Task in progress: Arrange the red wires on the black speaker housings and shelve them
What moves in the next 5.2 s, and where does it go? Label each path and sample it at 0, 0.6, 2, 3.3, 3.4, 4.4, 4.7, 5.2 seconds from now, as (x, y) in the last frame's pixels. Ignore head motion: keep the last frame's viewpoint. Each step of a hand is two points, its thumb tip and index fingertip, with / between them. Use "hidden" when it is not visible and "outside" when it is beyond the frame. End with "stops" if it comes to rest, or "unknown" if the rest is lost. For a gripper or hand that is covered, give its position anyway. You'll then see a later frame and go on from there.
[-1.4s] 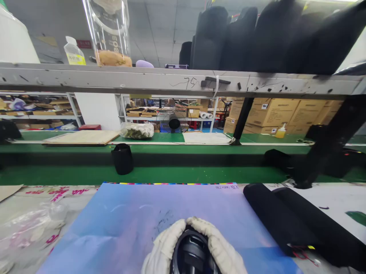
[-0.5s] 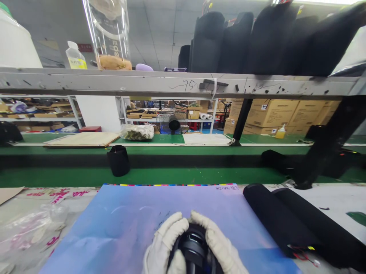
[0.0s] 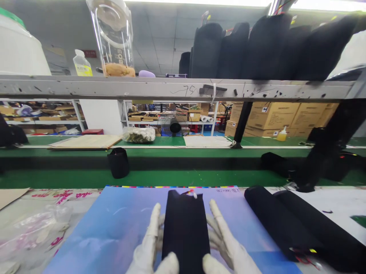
black speaker housing with red wires: hidden (182, 209) (186, 211) (185, 212) (184, 210) (176, 227) (174, 226) (179, 224)

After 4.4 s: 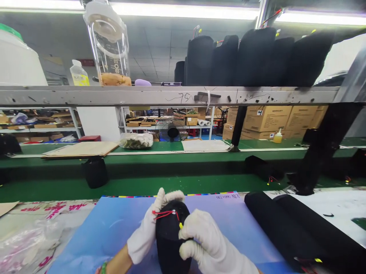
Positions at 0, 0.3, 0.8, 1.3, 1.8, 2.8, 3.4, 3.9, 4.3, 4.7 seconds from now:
left hand: (157, 194)/(168, 192) (146, 234)/(152, 233) (179, 241)/(173, 244) (171, 246)/(181, 237) unknown
right hand: (179, 247)/(180, 239) (175, 249)/(181, 245) (203, 227)/(201, 199) (181, 247)/(172, 220) (182, 256)/(175, 230) (196, 252)/(188, 222) (186, 207)/(180, 210) (184, 202)/(175, 199) (198, 223)/(193, 211) (189, 210)/(179, 204)

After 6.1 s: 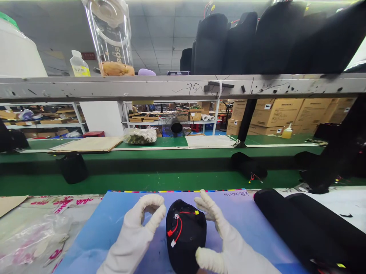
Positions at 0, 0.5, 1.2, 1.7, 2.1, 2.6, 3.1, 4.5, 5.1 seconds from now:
black speaker housing with red wires: (186, 235) (179, 172) (175, 170) stops
black speaker housing with red wires: (290, 228) (290, 228) (291, 228) (191, 237) (188, 231) (188, 232) (189, 233) (185, 235) (183, 237)
left hand: (161, 206)/(161, 203) (150, 213)/(148, 211) (159, 230)/(150, 194) (197, 243)/(179, 191) (194, 249)/(175, 197) (194, 248)/(173, 197) (190, 231)/(183, 197) (170, 206)/(174, 190) (170, 213)/(168, 190)
right hand: (198, 253)/(203, 194) (176, 169)/(187, 156) (268, 214)/(270, 190) (192, 260)/(198, 189) (186, 269)/(184, 200) (188, 272)/(185, 199) (193, 263)/(180, 196) (194, 208)/(182, 194) (196, 203)/(184, 189)

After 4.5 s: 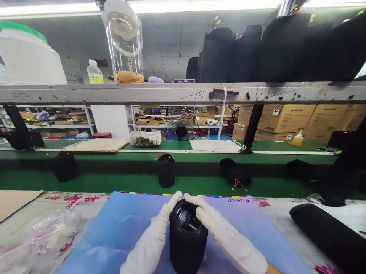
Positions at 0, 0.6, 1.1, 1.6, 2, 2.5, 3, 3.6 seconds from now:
black speaker housing with red wires: (188, 237) (187, 238) (187, 239) (205, 227) (196, 233) stops
left hand: (174, 209)/(177, 194) (174, 216)/(171, 193) (183, 207)/(173, 183) (164, 195)/(168, 193) (195, 238)/(188, 215) (194, 233)/(193, 227) (170, 199)/(170, 189) (188, 198)/(185, 205)
right hand: (197, 212)/(186, 198) (199, 207)/(187, 193) (223, 198)/(211, 192) (197, 239)/(196, 188) (193, 262)/(186, 201) (192, 198)/(195, 201) (194, 200)/(197, 199) (195, 198)/(188, 198)

